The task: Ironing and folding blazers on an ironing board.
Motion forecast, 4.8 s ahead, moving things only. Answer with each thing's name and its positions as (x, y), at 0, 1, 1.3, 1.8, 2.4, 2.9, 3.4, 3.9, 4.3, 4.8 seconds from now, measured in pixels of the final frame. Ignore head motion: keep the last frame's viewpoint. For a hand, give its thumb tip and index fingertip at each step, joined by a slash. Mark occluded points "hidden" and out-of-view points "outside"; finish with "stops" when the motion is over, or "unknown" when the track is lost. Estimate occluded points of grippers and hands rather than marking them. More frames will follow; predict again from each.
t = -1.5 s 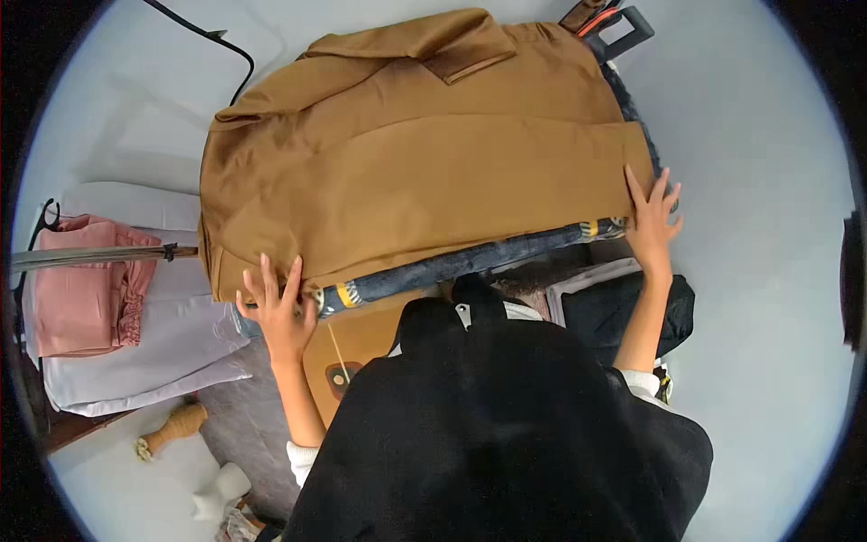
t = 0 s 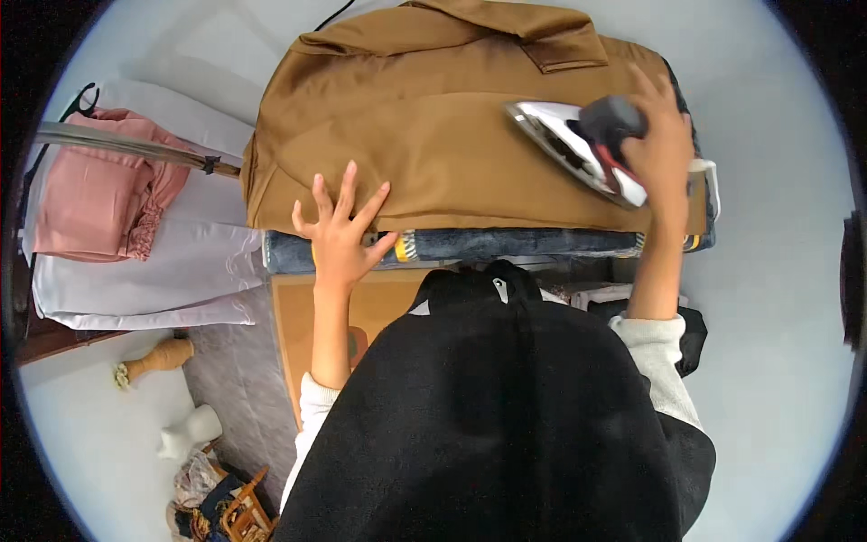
brown blazer: (461, 129) (461, 129) (461, 129) (461, 129) (461, 129) (461, 129) (461, 129) (461, 129) (497, 120) (502, 134)
clothes iron with gray handle: (589, 149) (508, 170) (462, 180) (544, 181) (636, 178) (716, 73) (673, 55) (685, 57) (677, 44) (677, 44)
left hand: (393, 234)/(387, 187) (389, 232)/(382, 209) (381, 234)/(372, 219) (375, 238)/(365, 222) (372, 238)/(362, 225) (374, 243)/(359, 226) (367, 249)/(357, 232) (377, 240)/(360, 207) (324, 242)/(328, 200) (300, 246)/(319, 221)
right hand: (639, 130)/(627, 95) (534, 147)/(518, 130) (486, 157)/(473, 149) (572, 170)/(560, 144) (675, 174)/(658, 149) (718, 88)/(730, 87) (683, 71)/(687, 70) (682, 83)/(710, 83) (624, 251)/(619, 189) (669, 215)/(664, 189)

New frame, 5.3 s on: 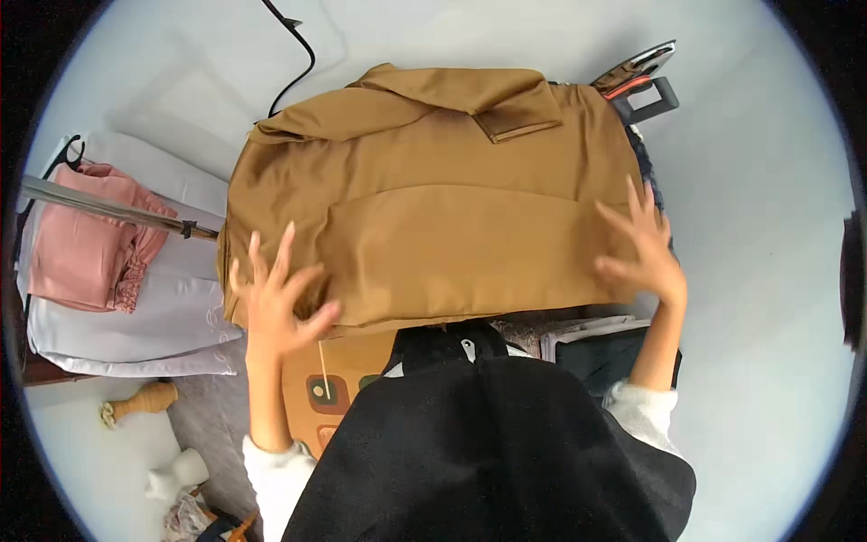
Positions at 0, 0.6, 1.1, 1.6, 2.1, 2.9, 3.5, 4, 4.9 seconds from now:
brown blazer: (433, 203) (436, 209) (435, 215) (436, 232) (434, 239) (421, 240) (409, 242) (432, 243) (429, 240)
left hand: (335, 307)/(315, 275) (383, 109)/(387, 55) (234, 180)/(241, 175) (261, 303)/(234, 233) (240, 241)/(255, 193) (242, 208)/(244, 189) (259, 207)/(247, 191) stops
right hand: (602, 273)/(603, 208) (462, 95)/(471, 85) (545, 99)/(518, 63) (562, 142)/(562, 131) (599, 176)/(585, 145) (501, 266)/(486, 225) (432, 268)/(446, 268) (378, 332)/(347, 324) (496, 220)/(504, 163)

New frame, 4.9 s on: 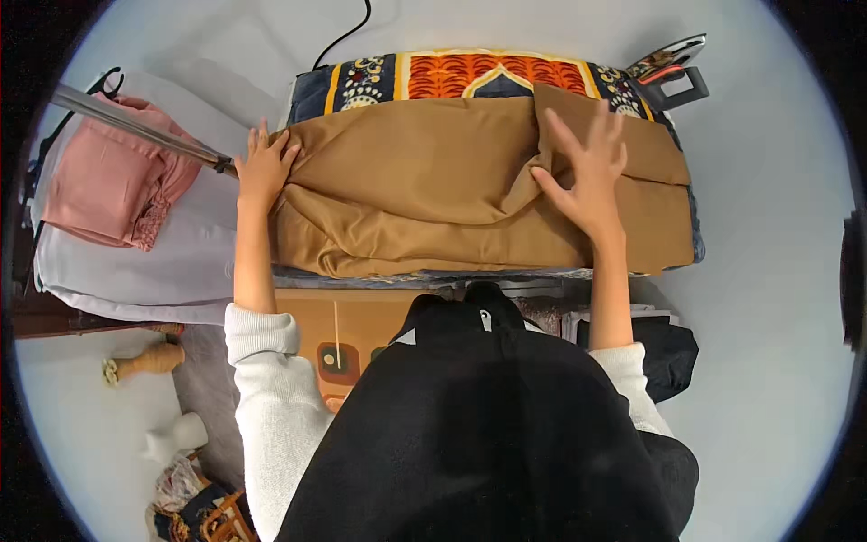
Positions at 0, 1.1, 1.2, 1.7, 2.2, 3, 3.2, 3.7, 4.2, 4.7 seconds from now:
clothes iron with gray handle: (667, 72) (667, 72) (667, 72) (667, 72) (667, 72) (667, 72) (667, 72) (667, 69) (578, 118) (555, 164)
left hand: (295, 147)/(284, 132) (381, 110)/(376, 115) (373, 105)/(369, 112) (377, 106)/(365, 112) (371, 103)/(361, 108) (348, 95)/(337, 103) (331, 111)/(318, 113) (327, 143)/(316, 142) (356, 130)/(334, 132) (355, 132)/(336, 134)
right hand: (538, 171)/(550, 115) (628, 173)/(645, 177) (654, 158)/(664, 167) (640, 143)/(647, 150) (642, 142)/(649, 152) (656, 121)/(664, 117) (682, 105)/(710, 111) (683, 90)/(693, 90) (624, 101)/(614, 77) (595, 139)/(582, 128)

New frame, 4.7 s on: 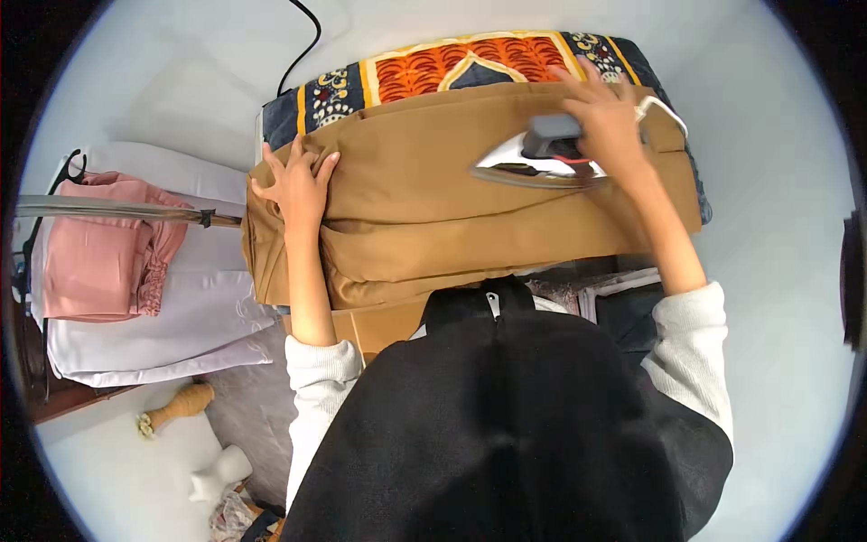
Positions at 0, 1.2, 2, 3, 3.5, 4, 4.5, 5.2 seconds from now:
brown blazer: (454, 190) (454, 190) (454, 190) (454, 190) (454, 190) (454, 190) (463, 191) (426, 174)
clothes iron with gray handle: (549, 153) (537, 130) (564, 178) (678, 49) (643, 31) stops
left hand: (334, 155)/(316, 160) (422, 233)/(421, 191) (453, 252)/(423, 197) (578, 274)/(589, 208) (593, 236)/(591, 214) (595, 242)/(588, 223) (610, 246)/(599, 207) (388, 217)/(349, 210)
right hand: (585, 117)/(570, 107) (580, 104)/(560, 80) (601, 143)/(580, 125) (682, 58)/(703, 42) (645, 43)/(648, 33) (636, 41)/(649, 11) (560, 86)/(540, 120) (401, 68)/(385, 81)

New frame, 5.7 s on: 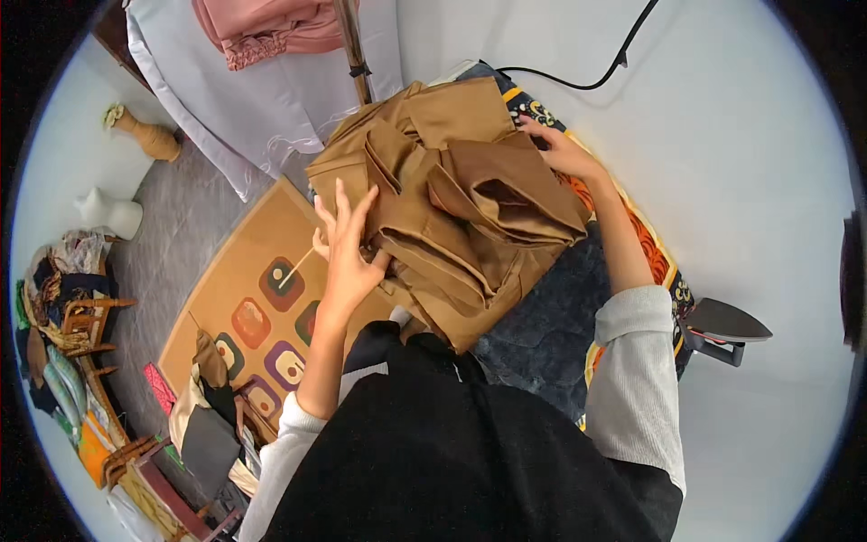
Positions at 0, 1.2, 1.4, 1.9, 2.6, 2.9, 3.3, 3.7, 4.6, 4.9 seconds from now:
brown blazer: (447, 210) (432, 200) (433, 203) (433, 199) (450, 205) (469, 209) (569, 259) (569, 275) stops
clothes iron with gray handle: (722, 329) (722, 329) (722, 329) (722, 329) (722, 329) (722, 329) (722, 329) (722, 329) (711, 303) (628, 258)
left hand: (379, 255)/(376, 192) (346, 179)/(334, 206) (333, 173)/(326, 185) (316, 172)/(316, 179) (349, 250)/(321, 159) (386, 259)/(426, 234) (516, 306)/(543, 304) (469, 321)/(495, 295) (531, 175)/(507, 161) (529, 183)/(506, 182)
right hand: (524, 155)/(511, 129) (510, 115)/(513, 112) (511, 161)/(513, 146) (494, 298)/(508, 253) (456, 344)/(456, 298) (523, 332)/(507, 304) (610, 380)/(614, 351) (576, 409)/(602, 382) (725, 316)/(749, 304) (659, 262)/(657, 237)

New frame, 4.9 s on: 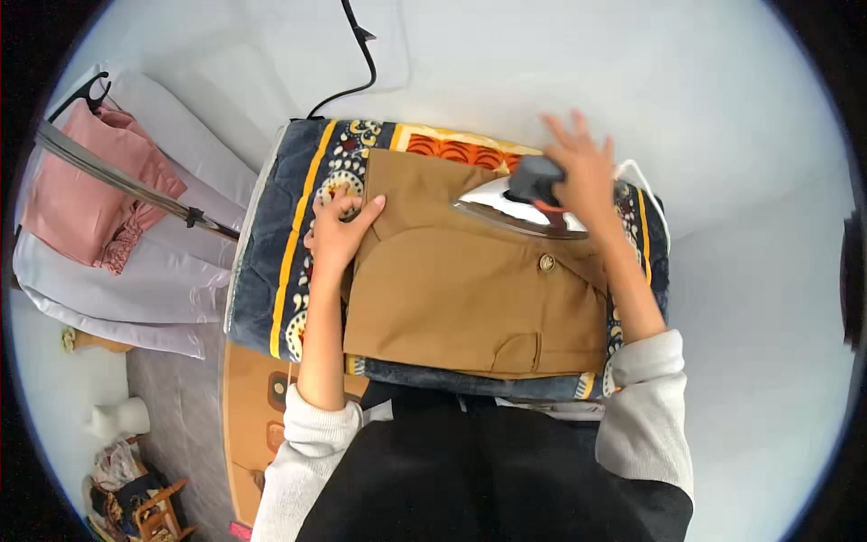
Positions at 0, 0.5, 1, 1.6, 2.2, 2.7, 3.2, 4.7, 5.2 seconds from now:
brown blazer: (477, 264) (477, 264) (477, 264) (477, 264) (477, 264) (477, 264) (477, 264) (483, 272) (473, 227)
clothes iron with gray handle: (528, 201) (525, 208) (450, 187) (563, 300) (477, 346) (435, 353) (560, 374) (695, 224) (695, 224)
left hand: (383, 202)/(368, 213) (368, 210)/(356, 217) (370, 203)/(364, 207) (375, 286)/(360, 287) (362, 271)/(354, 277) (360, 269)/(350, 280) (363, 273)/(347, 285) (525, 182)/(549, 117) (476, 131)/(475, 110)
right hand: (568, 178)/(548, 155) (571, 177)/(542, 154) (487, 152)/(466, 134) (641, 263)/(626, 240) (522, 302)/(519, 304) (471, 314)/(466, 316) (601, 347)/(592, 331) (582, 237)/(596, 213) (550, 337)/(571, 274)

